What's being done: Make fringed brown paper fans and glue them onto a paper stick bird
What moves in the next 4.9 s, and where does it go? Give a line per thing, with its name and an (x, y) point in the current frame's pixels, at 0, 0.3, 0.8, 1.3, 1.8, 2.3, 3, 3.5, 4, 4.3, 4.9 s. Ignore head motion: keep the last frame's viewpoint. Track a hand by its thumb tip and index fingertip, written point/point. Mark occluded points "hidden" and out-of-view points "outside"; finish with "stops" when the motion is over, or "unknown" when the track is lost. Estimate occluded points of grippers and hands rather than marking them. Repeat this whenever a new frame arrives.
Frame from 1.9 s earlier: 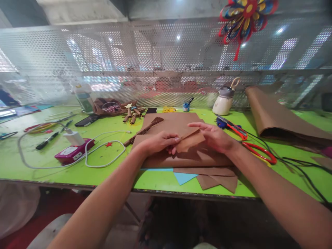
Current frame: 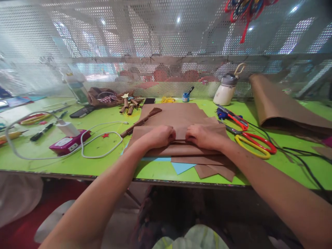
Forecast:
small pleated brown paper piece: (180, 142) (180, 141) (180, 141) (180, 135) (180, 132) (182, 132) (185, 127) (186, 128) (180, 137) (178, 139) (178, 141)
left hand: (172, 138)/(173, 141) (169, 139)/(173, 141) (167, 140)/(174, 141) (178, 132)/(171, 142) (180, 132)/(177, 140) (181, 134)/(177, 141) (178, 130)/(171, 139) (182, 137)/(185, 144) (180, 138)/(180, 139) (175, 140)/(175, 140) (174, 138)/(176, 140)
right hand: (187, 139)/(188, 142) (190, 139)/(189, 143) (192, 139)/(191, 143) (191, 132)/(189, 136) (188, 131)/(183, 126) (184, 129)/(188, 135) (195, 118)/(196, 125) (189, 130)/(183, 129) (180, 139)/(180, 141) stops

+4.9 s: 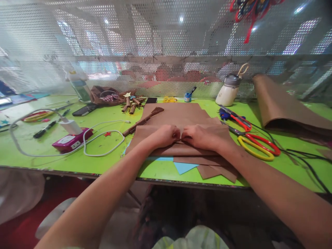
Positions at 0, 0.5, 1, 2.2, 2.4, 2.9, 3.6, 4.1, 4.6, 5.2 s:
small pleated brown paper piece: (181, 140) (182, 140) (183, 139) (185, 130) (185, 129) (185, 129) (187, 129) (184, 136) (182, 140) (182, 141)
left hand: (177, 138)/(178, 140) (173, 137)/(173, 141) (173, 136)/(175, 139) (186, 132)/(184, 138) (186, 131)/(183, 138) (184, 129)/(175, 138) (187, 133)/(188, 141) (184, 133)/(183, 133) (178, 140)/(178, 141) (178, 140)/(178, 140)
right hand: (184, 138)/(182, 141) (192, 140)/(192, 143) (192, 139)/(194, 142) (187, 128)/(190, 134) (187, 127)/(191, 134) (191, 124)/(195, 129) (191, 131)/(185, 131) (184, 139)/(181, 141) (187, 140)/(184, 142) (187, 140)/(186, 142)

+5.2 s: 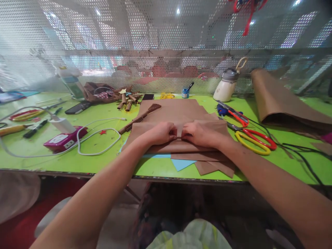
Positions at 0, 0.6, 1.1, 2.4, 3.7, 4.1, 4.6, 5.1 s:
small pleated brown paper piece: (179, 138) (180, 138) (179, 138) (180, 128) (182, 127) (184, 123) (186, 124) (182, 134)
left hand: (175, 137)/(175, 137) (166, 137)/(171, 138) (167, 137)/(171, 139) (180, 129)/(177, 136) (180, 130)/(179, 137) (180, 127)/(173, 133) (183, 130)/(186, 137) (181, 132)/(180, 134)
right hand: (184, 136)/(184, 139) (190, 139)/(191, 141) (189, 139)/(191, 141) (185, 129)/(181, 124) (186, 124)/(187, 127) (193, 114)/(196, 120) (188, 127)/(184, 128) (182, 135)/(183, 140)

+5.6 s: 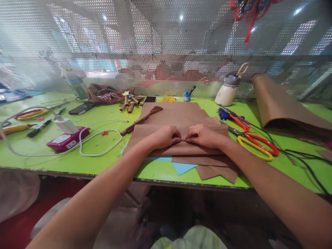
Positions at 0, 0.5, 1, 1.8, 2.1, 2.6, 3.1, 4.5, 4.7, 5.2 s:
small pleated brown paper piece: (183, 140) (183, 141) (185, 141) (186, 140) (186, 136) (185, 129) (186, 128) (189, 124) (189, 122) (188, 130)
left hand: (178, 140)/(180, 141) (179, 140)/(179, 143) (174, 140)/(177, 143) (178, 139)/(176, 143) (185, 134)/(176, 144) (185, 132)/(182, 139) (187, 131)/(187, 137) (185, 131)/(181, 135) (183, 129)/(180, 133) (187, 128)/(190, 134)
right hand: (187, 140)/(186, 142) (188, 140)/(188, 143) (194, 140)/(194, 143) (199, 137)/(199, 141) (196, 133)/(195, 136) (195, 128)/(189, 120) (190, 126)/(188, 128) (200, 115)/(202, 120) (204, 111)/(199, 113) (193, 122)/(192, 125)

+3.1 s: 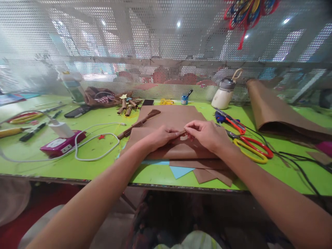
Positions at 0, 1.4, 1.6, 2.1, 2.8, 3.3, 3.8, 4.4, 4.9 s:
small pleated brown paper piece: (184, 132) (186, 128) (186, 125) (186, 134) (182, 136) stops
left hand: (185, 135)/(185, 141) (182, 135)/(179, 139) (180, 132)/(178, 137) (184, 132)/(188, 138) (184, 135)/(182, 136) (182, 132)/(183, 135) (182, 132)/(181, 135) (182, 134)/(181, 135) (184, 138)/(184, 138)
right hand: (187, 130)/(185, 132) (197, 119)/(199, 123) (200, 115)/(196, 117) (190, 126)/(189, 129) (188, 128)/(185, 130) (188, 126)/(187, 130) (188, 125)/(187, 131) (187, 133)/(186, 133) (185, 133)/(187, 136)

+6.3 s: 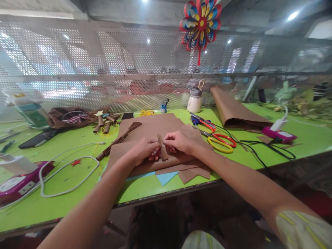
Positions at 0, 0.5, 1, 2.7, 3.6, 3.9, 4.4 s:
small pleated brown paper piece: (162, 147) (162, 147) (162, 147) (151, 135) (146, 132) stops
large scissors with yellow and red handles: (217, 139) (217, 139) (217, 139) (215, 135) (185, 149) stops
left hand: (163, 147)/(161, 153) (162, 146)/(161, 153) (162, 147)/(162, 151) (151, 134)/(151, 140) (148, 131)/(148, 136) stops
right hand: (163, 143)/(165, 146) (164, 143)/(166, 145) (165, 143)/(166, 146) (217, 143)/(209, 129) (184, 155)/(183, 144) stops

